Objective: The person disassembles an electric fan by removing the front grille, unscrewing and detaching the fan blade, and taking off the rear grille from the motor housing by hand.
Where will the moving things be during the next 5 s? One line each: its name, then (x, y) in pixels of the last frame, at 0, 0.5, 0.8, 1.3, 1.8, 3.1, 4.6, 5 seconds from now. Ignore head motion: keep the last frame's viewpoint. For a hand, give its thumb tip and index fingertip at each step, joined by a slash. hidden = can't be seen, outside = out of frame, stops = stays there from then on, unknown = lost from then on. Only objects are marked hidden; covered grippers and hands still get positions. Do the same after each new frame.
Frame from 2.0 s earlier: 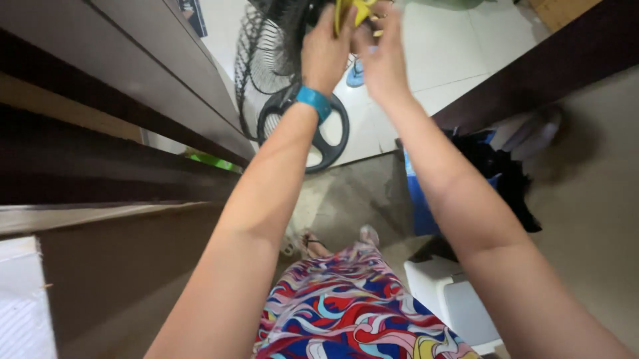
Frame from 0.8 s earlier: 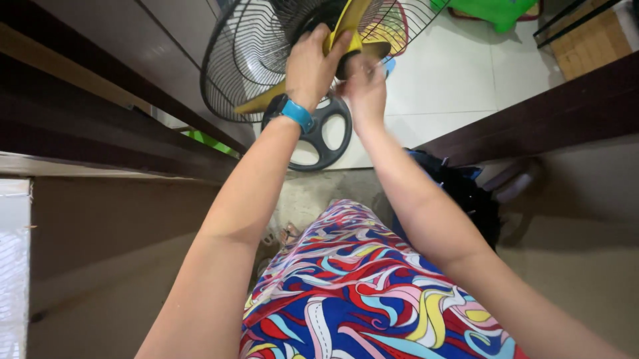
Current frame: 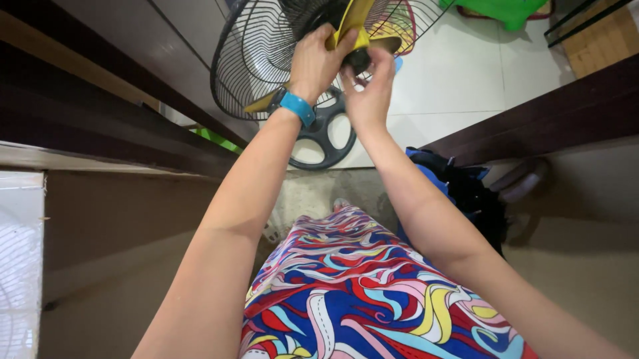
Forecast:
black blade cap knob: (357, 60) (349, 65) (349, 65) (345, 64) (342, 64) (358, 91) hidden hidden
yellow fan blade: (355, 38) (349, 40) (348, 42) (344, 41) (341, 40) (338, 46) (347, 49) (357, 43)
left hand: (355, 36)/(337, 42) (349, 35)/(329, 42) (348, 37)/(328, 39) (343, 34)/(324, 40) (339, 33)/(321, 39) (333, 41)/(319, 33) (322, 57)/(322, 29) (334, 29)/(341, 21)
right hand: (344, 68)/(371, 53) (370, 60)/(359, 64) (369, 66)/(362, 80) (369, 55)/(337, 66) (367, 60)/(359, 62) (367, 70)/(367, 65) (346, 74)/(374, 47) (338, 49)/(370, 50)

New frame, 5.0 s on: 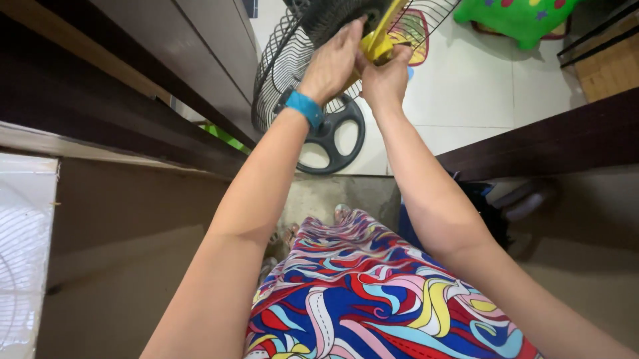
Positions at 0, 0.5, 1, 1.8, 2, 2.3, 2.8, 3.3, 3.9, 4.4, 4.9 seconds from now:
black blade cap knob: hidden hidden (388, 83) (401, 70) (366, 85) (358, 92) hidden hidden hidden (369, 102) (368, 98)
yellow fan blade: (376, 47) (381, 46) (379, 59) (361, 49) (360, 41) (368, 45) (374, 52) (375, 55) (374, 59) (362, 81) (359, 72)
black stand fan with rear grille: (344, 20) (353, 20) (350, 30) (335, 23) (335, 23) (332, 24) (339, 24) (342, 28) (353, 28) (342, 50) (338, 37)
left hand: (355, 32)/(361, 24) (372, 48)/(363, 18) (351, 57)/(360, 55) (325, 92)/(324, 84) (320, 90)/(313, 66) (330, 60)/(340, 50) (370, 52)/(378, 46) (367, 47)/(361, 39) (365, 46)/(365, 39) (335, 86)/(345, 75) (331, 79)/(338, 69)
right hand: (357, 52)/(389, 54) (366, 48)/(392, 56) (359, 82)/(401, 48) (379, 69)/(391, 48) (353, 54)/(359, 47) (350, 56)/(367, 49) (353, 66)/(395, 42) (354, 62)/(388, 54) (351, 72)/(393, 46) (346, 99)/(385, 68) (345, 95)/(384, 58)

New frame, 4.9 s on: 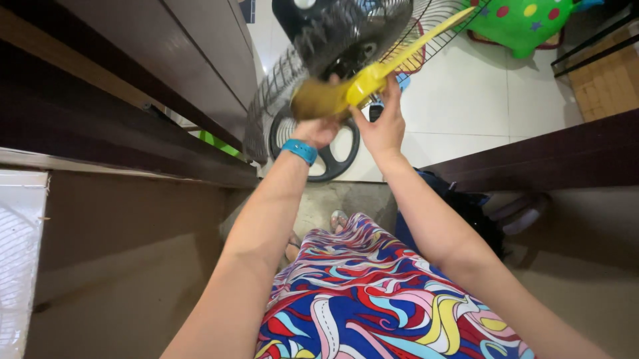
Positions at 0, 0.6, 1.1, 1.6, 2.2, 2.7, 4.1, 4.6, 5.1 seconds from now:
black blade cap knob: (375, 112) (385, 63) hidden hidden hidden hidden (45, 213) (45, 275) (45, 275)
yellow fan blade: (366, 85) (354, 71) (357, 70) (359, 72) (356, 78) (359, 86) (314, 159) (314, 159) (329, 105)
black stand fan with rear grille: (347, 52) (344, 38) (324, 42) (319, 45) (317, 46) (329, 53) (324, 123) stops
left hand: (337, 91)/(345, 81) (330, 59)/(339, 55) (331, 63)/(336, 69) (329, 68)/(333, 70) (329, 61)/(335, 68) (336, 92)/(337, 89) (94, 282)/(61, 260) (156, 216)/(152, 196) (305, 138)/(293, 116)
right hand: (352, 108)/(393, 73) (376, 52)/(381, 44) (376, 42)/(384, 43) (374, 44)/(379, 47) (361, 45)/(371, 50) (381, 59)/(379, 60) (69, 200)/(70, 174) (147, 173)/(145, 172) (397, 78)/(391, 78)

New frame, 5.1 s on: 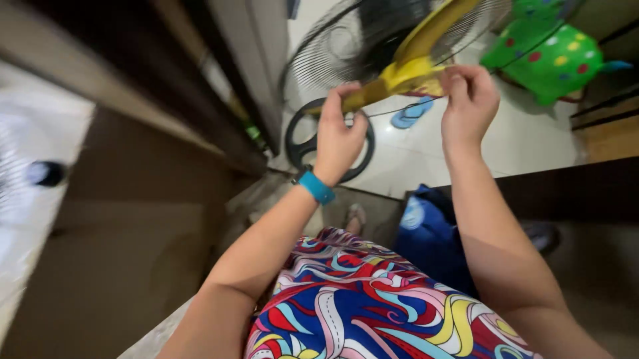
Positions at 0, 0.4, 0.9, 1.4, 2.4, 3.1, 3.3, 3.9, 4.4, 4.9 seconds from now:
yellow fan blade: (411, 75) (398, 90) (395, 101) (407, 114) (407, 124) (416, 126) (403, 122) (401, 118) (402, 119) (410, 121)
black stand fan with rear grille: (384, 45) (396, 53) (389, 66) (396, 83) (396, 94) (399, 100) (395, 93) (392, 88) (391, 90) (394, 94)
left hand: (360, 114)/(356, 90) (366, 95)/(363, 82) (358, 91)/(360, 98) (382, 105)/(379, 117) (388, 116)/(390, 118) (398, 109)/(386, 127) (386, 107)/(384, 109) (377, 106)/(372, 121) (374, 111)/(373, 112) (381, 120)/(384, 118)
right hand: (456, 76)/(450, 75) (417, 73)/(412, 70) (412, 109)/(399, 99) (408, 98)/(402, 109) (421, 106)/(408, 104) (412, 110)/(407, 100) (413, 120)/(409, 112) (407, 105)/(405, 117) (404, 127)/(399, 119) (411, 101)/(416, 103)

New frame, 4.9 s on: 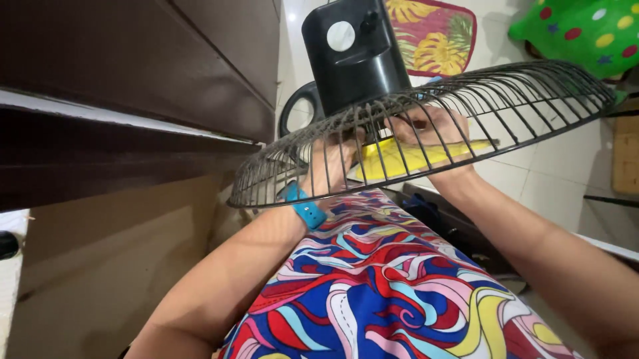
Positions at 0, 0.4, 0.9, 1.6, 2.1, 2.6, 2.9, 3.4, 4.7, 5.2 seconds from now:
yellow fan blade: (382, 160) (379, 150) (378, 149) (385, 150) (391, 149) (376, 140) (376, 141) (381, 149) (382, 160) (383, 159)
black stand fan with rear grille: (371, 112) (370, 104) (365, 104) (375, 103) (376, 104) (370, 90) (370, 90) (376, 97) (379, 110) (380, 108)
left hand: (359, 135)/(364, 132) (359, 123)/(357, 118) (351, 128)/(354, 128) (372, 127)/(374, 120) (378, 122)/(373, 121) (360, 114)/(356, 122) (358, 115)/(358, 127) (375, 126)/(369, 119) (358, 128)/(360, 125) (365, 135)/(364, 137)
right hand: (392, 121)/(398, 121) (393, 120)/(401, 124) (390, 120)/(398, 121) (396, 121)/(396, 126) (399, 119)/(394, 118) (393, 113)/(389, 122) (400, 118)/(389, 121) (416, 133)/(409, 124) (405, 144)/(399, 133) (404, 130)/(413, 129)

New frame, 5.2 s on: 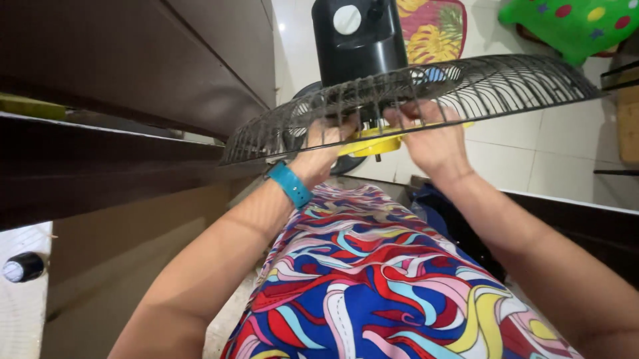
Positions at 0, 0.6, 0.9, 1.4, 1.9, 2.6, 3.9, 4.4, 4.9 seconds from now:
yellow fan blade: (375, 143) (378, 140) (377, 139) (384, 138) (373, 129) (405, 108) (423, 88) (436, 43) (425, 42)
black stand fan with rear grille: (367, 94) (369, 91) (369, 91) (374, 92) (364, 80) (391, 53) (397, 57) (398, 30) (393, 24)
left hand: (356, 121)/(356, 125) (351, 116)/(356, 115) (348, 110)/(349, 106) (351, 116)/(359, 113) (332, 146)/(336, 139) (337, 154)/(357, 136) outside outside outside
right hand: (392, 111)/(401, 110) (392, 105)/(401, 109) (392, 109)/(401, 108) (462, 136)/(461, 128) (398, 128)/(391, 113) (361, 123)/(439, 91) (377, 106)/(448, 88) (428, 95)/(400, 80) (400, 47)/(374, 43)

